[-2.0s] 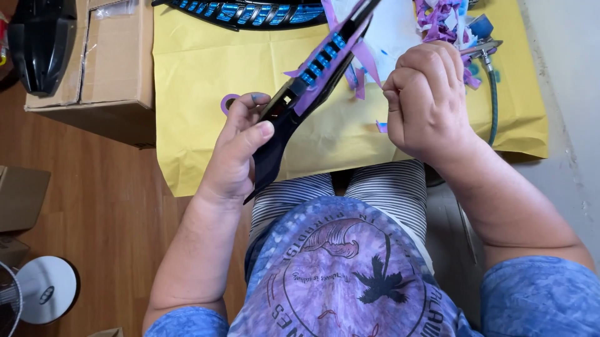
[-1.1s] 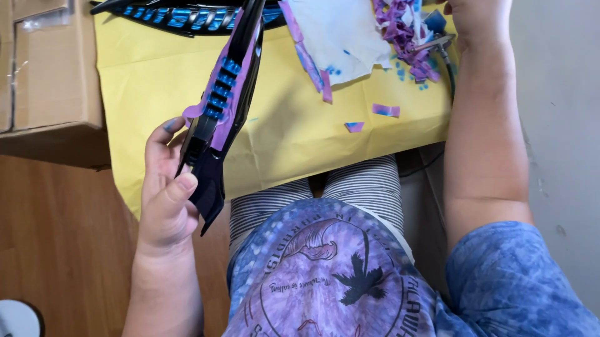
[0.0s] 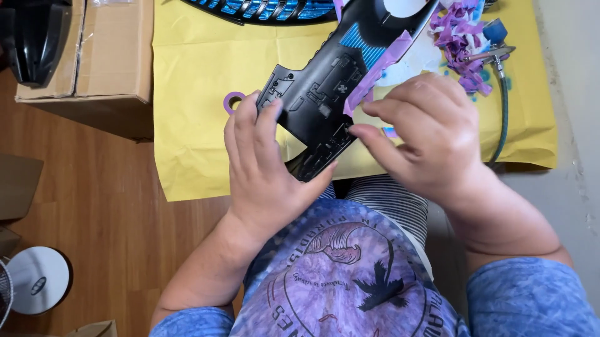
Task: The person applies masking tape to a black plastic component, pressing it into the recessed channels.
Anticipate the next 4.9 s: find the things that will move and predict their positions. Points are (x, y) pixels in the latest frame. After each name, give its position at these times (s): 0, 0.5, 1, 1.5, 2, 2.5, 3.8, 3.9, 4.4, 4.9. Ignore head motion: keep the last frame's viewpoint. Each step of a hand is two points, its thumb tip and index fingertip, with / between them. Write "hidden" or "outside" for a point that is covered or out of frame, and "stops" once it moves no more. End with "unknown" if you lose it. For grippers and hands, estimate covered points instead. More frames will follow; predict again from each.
black plastic component with blue vents: (330, 84) (333, 95) (328, 100) (297, 100) (319, 106) (341, 113) (364, 112) stops
wide purple tape strip: (378, 72) (385, 81) (424, 72) (544, 10) hidden hidden hidden hidden hidden hidden
long purple tape strip: hidden hidden hidden hidden (337, 94) (359, 83) (377, 103) (377, 103) (382, 100) (383, 103)
left hand: (333, 154)/(274, 105) (326, 158)/(275, 111) (314, 167)/(267, 117) (294, 170)/(241, 115) (281, 154)/(281, 109) (293, 154)/(315, 111) (318, 169)/(337, 127) (318, 169)/(337, 127) (317, 166)/(334, 125) (318, 165)/(333, 124)
right hand: (354, 122)/(367, 108) (408, 83)/(418, 97) (465, 61)/(473, 66) (576, 20)/(573, 19) (472, 42)/(473, 35) (463, 31)/(474, 12) (433, 46)/(438, 40) (434, 44)/(437, 41) (431, 41)/(438, 42) (451, 46)/(443, 50)

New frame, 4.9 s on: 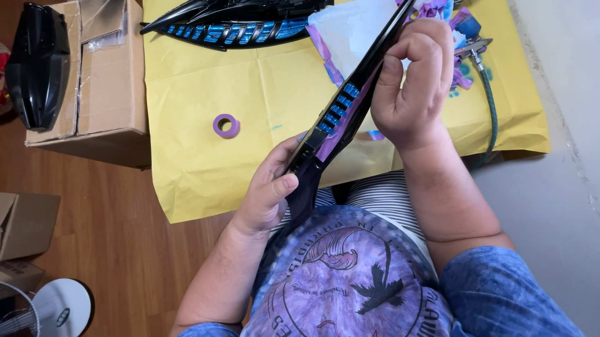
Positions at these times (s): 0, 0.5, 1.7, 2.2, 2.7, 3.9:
black plastic component with blue vents: (336, 122) (331, 122) (334, 121) (329, 121) (320, 113) (291, 91)
long purple tape strip: (347, 112) (342, 114) (345, 115) (342, 115) (340, 94) (316, 156)
left hand: (294, 177)/(311, 135) (290, 175)/(306, 133) (294, 171)/(306, 132) (290, 168)/(305, 132) (282, 159)/(294, 125) (270, 137)/(267, 96)
right hand: (399, 54)/(396, 57) (393, 52)/(393, 49) (391, 68)/(398, 67) (378, 85)/(385, 82) (355, 115)/(359, 114) (341, 217)/(338, 216)

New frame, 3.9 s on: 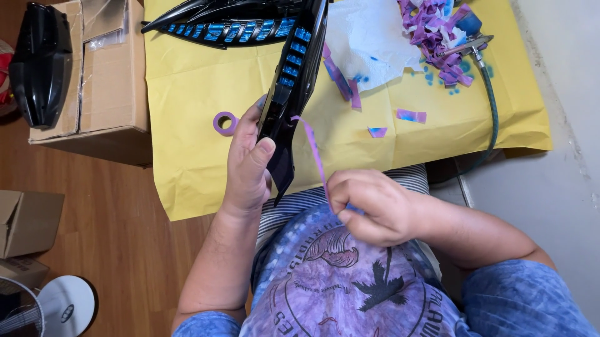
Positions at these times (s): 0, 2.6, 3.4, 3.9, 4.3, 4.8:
black plastic component with blue vents: (291, 89) (298, 104) (329, 109) (334, 114) (276, 95) (224, 119)
left hand: (270, 135)/(267, 95) (252, 151)/(304, 134) (266, 147)/(337, 153) (296, 174)/(302, 129) (279, 179)/(249, 119) (288, 153)/(237, 121)
right hand: (341, 216)/(338, 214) outside/(476, 13) (353, 79)/(321, 66) (390, 67)/(360, 41) (331, 121)/(319, 75) (314, 142)/(283, 116)

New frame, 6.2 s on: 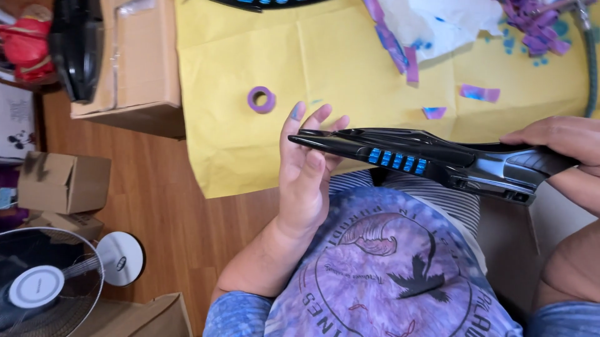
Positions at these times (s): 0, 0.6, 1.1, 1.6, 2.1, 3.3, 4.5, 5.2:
black plastic component with blue vents: (436, 159) (450, 164) (446, 160) (446, 161) (447, 162) (449, 85) (381, 27) (344, 20)
left hand: (315, 153)/(302, 106) (341, 136)/(328, 107) (339, 131)/(327, 106) (338, 132)/(326, 105) (339, 142)/(324, 103) (300, 119)/(293, 85) (298, 113)/(241, 75) (274, 99)/(241, 79)
right hand: (525, 158)/(504, 140) (544, 163)/(521, 147) (539, 160)/(515, 144) (539, 157)/(516, 142) (532, 159)/(525, 132) (555, 107)/(563, 18) outside outside

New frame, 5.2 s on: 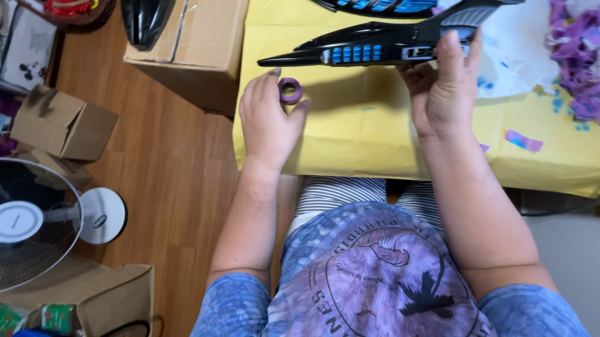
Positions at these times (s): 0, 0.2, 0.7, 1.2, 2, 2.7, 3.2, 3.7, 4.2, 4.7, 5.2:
black plastic component with blue vents: (389, 47) (387, 52) (378, 74) (415, 68) (404, 115) (368, 75) (325, 45) (339, 49) (328, 33) (330, 19) (330, 19)
purple masking tape roll: (289, 91) (289, 91) (289, 91) (289, 91) (289, 91) (289, 91) (289, 91) (289, 91) (289, 91) (289, 91) (341, 114)
left hand: (304, 101)/(279, 74) (292, 101)/(235, 62) (284, 144)/(273, 94) (263, 106)/(243, 72) (376, 122)/(386, 111) (318, 91)/(327, 57) (290, 23)/(312, 8) (313, 30)/(336, 20) (290, 23)/(312, 19) (279, 69)/(275, 69) (345, 134)/(337, 125)
right hand: (449, 39)/(463, 14) (451, 44)/(459, 17) (451, 56)/(427, 38) (461, 103)/(518, 30) (402, 177)/(421, 218) (368, 196)/(371, 188) (395, 179)/(398, 168) (400, 177)/(403, 167) (538, 126)/(532, 128) (517, 158)/(518, 159) (357, 122)/(360, 97)

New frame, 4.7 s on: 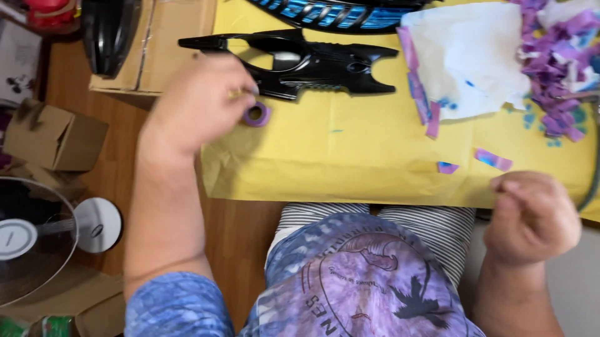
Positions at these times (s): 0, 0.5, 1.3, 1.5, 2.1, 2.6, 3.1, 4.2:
black plastic component with blue vents: (300, 64) (300, 64) (300, 64) (300, 64) (300, 64) (300, 64) (303, 50) (302, 65)
purple masking tape roll: (256, 114) (319, 150) (306, 133) (304, 132) (318, 146) (284, 121) stops
clean purple tape strip: hidden hidden (352, 140) (348, 131) (332, 153) (347, 187) (425, 171) (498, 174)
left hand: (255, 97)/(252, 97) (325, 167)/(318, 156) (318, 135)/(300, 147) (312, 131)/(297, 145) (325, 155)/(313, 159) (289, 126)/(280, 125) (300, 78)/(292, 46) (306, 104)/(283, 66)
right hand: (508, 189)/(510, 189) (339, 152)/(341, 126) (393, 138)/(397, 148) (393, 133)/(397, 144) (334, 155)/(332, 152) (354, 190)/(341, 187) (430, 166)/(439, 157) (512, 177)/(506, 170)

